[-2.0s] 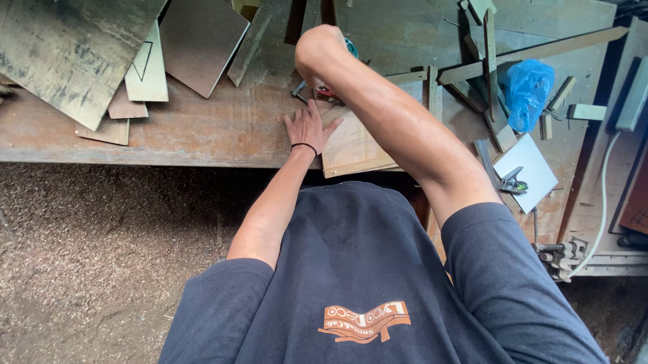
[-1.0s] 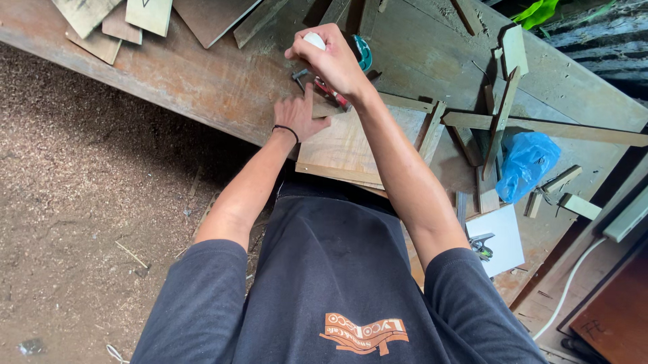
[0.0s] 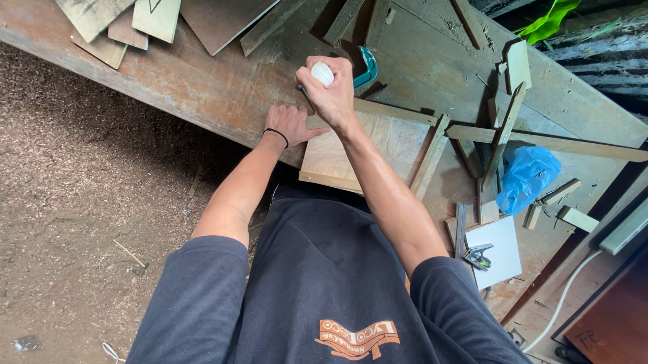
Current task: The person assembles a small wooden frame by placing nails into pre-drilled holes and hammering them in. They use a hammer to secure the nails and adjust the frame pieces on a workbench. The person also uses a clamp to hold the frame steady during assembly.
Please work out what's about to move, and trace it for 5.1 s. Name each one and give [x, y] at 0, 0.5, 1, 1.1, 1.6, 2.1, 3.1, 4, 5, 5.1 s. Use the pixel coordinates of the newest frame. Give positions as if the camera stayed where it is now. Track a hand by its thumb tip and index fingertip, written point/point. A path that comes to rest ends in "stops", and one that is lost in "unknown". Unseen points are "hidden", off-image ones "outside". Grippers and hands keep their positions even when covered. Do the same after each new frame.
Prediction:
red claw hammer: [323, 77] [334, 69] [330, 88] [335, 95] [342, 70] [366, 86] [392, 142] [468, 184] [421, 143] [393, 134]
short wooden block: [316, 122] [320, 138] [314, 127] [313, 125] [317, 119] [313, 104] [323, 113] [329, 105] [334, 74] [316, 86]
plywood panel with frame strips: [370, 150] [370, 150] [370, 150] [370, 150] [370, 150] [370, 150] [370, 150] [370, 150] [383, 129] [385, 133]
long narrow wooden strip: [390, 110] [390, 110] [390, 110] [390, 110] [390, 110] [390, 110] [390, 110] [390, 110] [412, 94] [413, 95]
left hand: [328, 134]/[302, 119] [320, 151]/[299, 131] [325, 137]/[293, 126] [325, 135]/[293, 125] [324, 130]/[302, 102] [311, 114]/[299, 93] [314, 123]/[322, 105] [339, 137]/[328, 115] [347, 78]/[333, 55] [329, 90]/[317, 73]
right hand: [302, 73]/[309, 89] [315, 62]/[320, 73] [309, 89]/[319, 101] [311, 95]/[323, 107] [314, 66]/[329, 83] [351, 91]/[359, 75] [365, 111]/[372, 103] [465, 163]/[454, 184] [405, 122]/[405, 151] [372, 116]/[377, 145]

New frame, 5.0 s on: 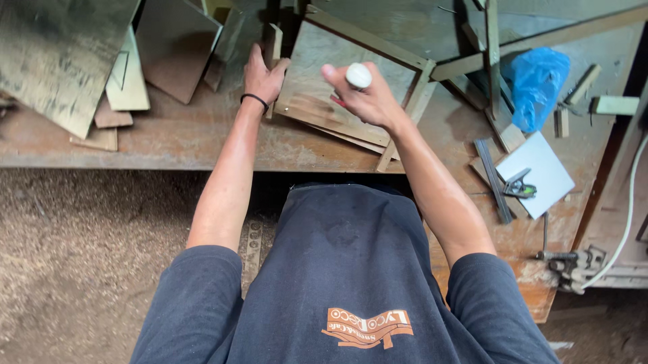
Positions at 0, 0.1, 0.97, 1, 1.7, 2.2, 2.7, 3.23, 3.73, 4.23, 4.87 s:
red claw hammer: [355, 82] [322, 88] [249, 92] [248, 92] [186, 72] [175, 78] [202, 90] [331, 111] [435, 69] [456, 70] outside
short wooden block: [274, 61] [263, 81] [273, 139] [275, 139] [286, 117] [286, 111] [290, 87] [288, 108] [321, 83] [330, 59] [331, 12]
plywood panel with frame strips: [349, 89] [353, 92] [358, 66] stops
long narrow wooden strip: [367, 39] [368, 40] [375, 18] stops
left hand: [287, 59]/[265, 45] [275, 78]/[259, 69] [275, 154]/[265, 137] [279, 153]/[266, 135] [297, 119]/[280, 115] [294, 114]/[273, 106] [296, 118]/[278, 110] [296, 119]/[279, 116] [322, 103]/[306, 87] [336, 75]/[315, 61] [343, 24]/[322, 11]
right hand: [325, 69]/[346, 99] [290, 81]/[316, 106] [193, 71]/[224, 83] [190, 71]/[221, 81] [170, 86]/[197, 86] [146, 99]/[177, 96] [186, 99]/[198, 102] [342, 98]/[363, 109] [471, 46]/[482, 74] [470, 32]/[475, 66] outside

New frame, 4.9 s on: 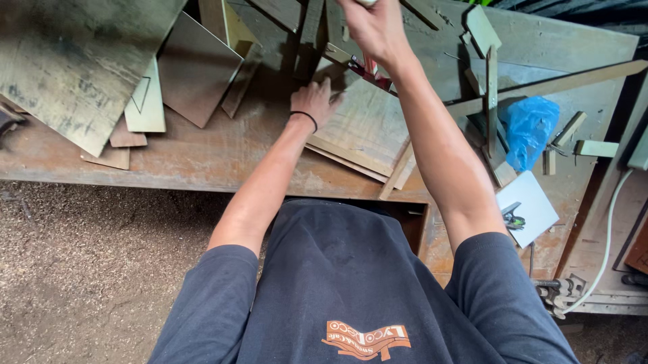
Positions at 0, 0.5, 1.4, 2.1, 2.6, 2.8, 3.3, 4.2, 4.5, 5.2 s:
red claw hammer: [369, 61] [336, 39] [333, 31] [331, 31] [326, 30] [324, 30] [331, 29] [356, 54] [334, 27] [360, 36]
short wooden block: [334, 81] [340, 84] [341, 77] [340, 76] [339, 77] [337, 75] [340, 73] [367, 75] [372, 88] [357, 96]
left hand: [345, 94]/[325, 77] [345, 94]/[328, 73] [342, 89]/[322, 54] [347, 85]/[317, 52] [346, 88]/[320, 53] [351, 83]/[318, 43] [351, 82]/[317, 48] [345, 99]/[328, 66] [355, 107]/[336, 74] [356, 109]/[348, 80]
right hand: outside/[348, 9] outside outside outside unknown

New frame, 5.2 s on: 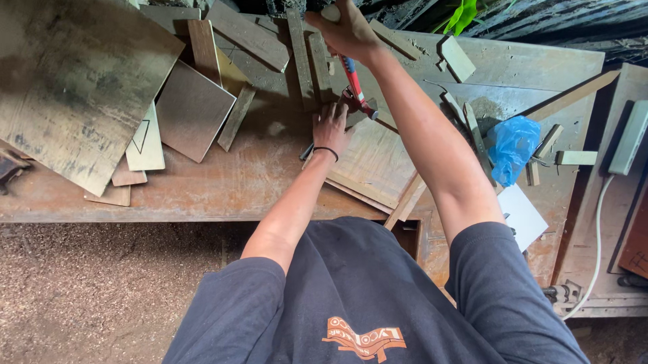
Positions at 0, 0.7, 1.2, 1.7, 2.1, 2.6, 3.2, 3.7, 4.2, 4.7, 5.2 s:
red claw hammer: [349, 69] [446, 159] [462, 206] [536, 220] [581, 270] [585, 271] [481, 160] [440, 112] [385, 47] [372, 54] [396, 79]
short wooden block: [353, 118] [334, 129] [334, 129] [334, 129] [334, 129] [334, 129] [343, 129] [351, 134] [358, 132] [324, 144] [326, 154]
plywood panel with frame strips: [373, 162] [373, 157] [392, 152] stops
left hand: [354, 131]/[343, 105] [358, 176]/[359, 169] [359, 182]/[362, 177] [443, 169]/[441, 163] [519, 173]/[516, 164] [500, 166]/[492, 165] [344, 142]/[337, 114] [346, 143]/[339, 126] [359, 148]/[349, 124] [356, 112]/[344, 95] [357, 110]/[337, 103]
right hand: [310, 20]/[317, 9] [375, 138]/[390, 131] [412, 176]/[417, 179] [537, 195]/[528, 215] [589, 245]/[569, 263] [591, 245]/[571, 263] [499, 152]/[492, 159] [447, 70]/[441, 104] [359, 37]/[379, 55] [341, 50]/[363, 63] [376, 77]/[376, 95]

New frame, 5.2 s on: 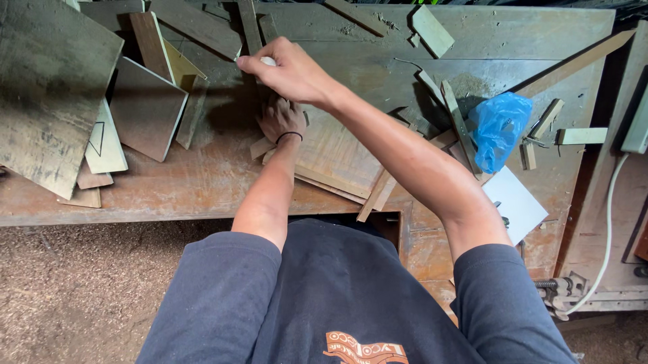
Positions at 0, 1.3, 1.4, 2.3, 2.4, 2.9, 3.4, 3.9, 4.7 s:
red claw hammer: [271, 65] [530, 94] [545, 102] [546, 145] [548, 146] [550, 145] [485, 125] [427, 149] [400, 124]
short wooden block: [265, 145] [261, 137] [259, 135] [286, 121] stops
long narrow wooden strip: [337, 93] [337, 93] [337, 93] [413, 73] [418, 73] [413, 66] [359, 107] [338, 122] [335, 102]
left hand: [297, 99]/[279, 94] [291, 91]/[278, 88] [288, 84]/[275, 83] [430, 88]/[415, 67] [432, 90]/[414, 70] [409, 106]/[404, 101] [361, 151]/[356, 144] [341, 156]/[333, 146] [336, 129]/[324, 113]
right hand: [241, 66]/[261, 83] [563, 126]/[577, 128] [584, 124]/[598, 127] [571, 138]/[575, 163] [570, 134]/[576, 161] [611, 141]/[602, 166] [540, 110]/[523, 141] [454, 173]/[449, 157] [392, 147]/[395, 151]

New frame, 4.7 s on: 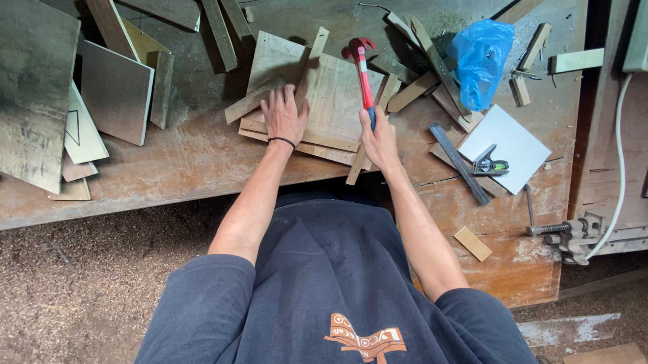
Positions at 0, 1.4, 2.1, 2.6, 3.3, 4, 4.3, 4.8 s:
red claw hammer: [366, 86] [352, 50] [335, 55] [303, 79] [221, 139] [253, 210] [259, 201] [259, 200]
long narrow wooden strip: [308, 76] [282, 58] [281, 59] [212, 117] [85, 192] [193, 188] [212, 191] [206, 190]
left hand: [306, 103]/[291, 87] [314, 103]/[305, 69] [313, 103]/[306, 71] [271, 129]/[269, 103] [181, 172]/[187, 153] [230, 165]/[240, 153] [250, 161]/[266, 144] [247, 171]/[268, 155]
right hand: [360, 113]/[366, 117] [342, 88]/[351, 91] [330, 89]/[339, 94] [302, 113]/[311, 117] [213, 169]/[226, 171] [235, 223]/[236, 229] [237, 213]/[240, 219] [237, 212]/[238, 217]

